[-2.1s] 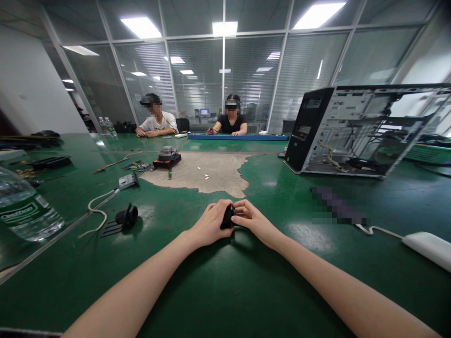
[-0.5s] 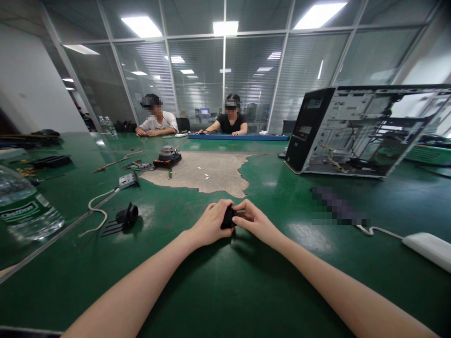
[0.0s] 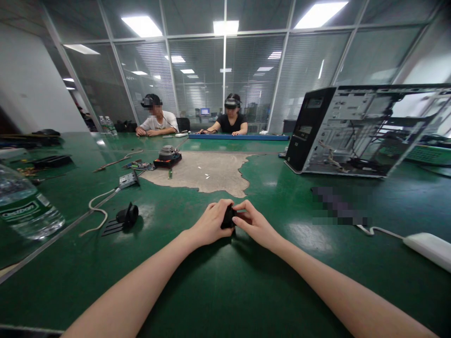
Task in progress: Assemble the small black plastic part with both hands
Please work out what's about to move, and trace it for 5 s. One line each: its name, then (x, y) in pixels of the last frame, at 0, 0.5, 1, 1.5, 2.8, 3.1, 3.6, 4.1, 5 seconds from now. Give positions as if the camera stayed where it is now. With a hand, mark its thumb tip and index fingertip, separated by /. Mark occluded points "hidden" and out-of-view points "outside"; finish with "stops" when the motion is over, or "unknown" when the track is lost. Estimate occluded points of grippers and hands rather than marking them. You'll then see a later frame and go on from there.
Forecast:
right hand: (235, 219)/(235, 213) (236, 219)/(233, 210) (243, 207)/(245, 203) (232, 214)/(233, 211) stops

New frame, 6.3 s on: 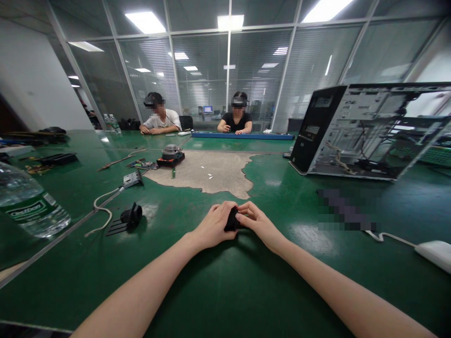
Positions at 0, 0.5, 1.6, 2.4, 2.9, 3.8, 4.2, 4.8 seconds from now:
right hand: (238, 215)/(239, 212) (238, 217)/(240, 213) (238, 217)/(238, 211) (238, 223)/(239, 213) (237, 220)/(237, 212) (237, 219)/(237, 212) (238, 216)/(239, 211) (237, 224)/(238, 211)

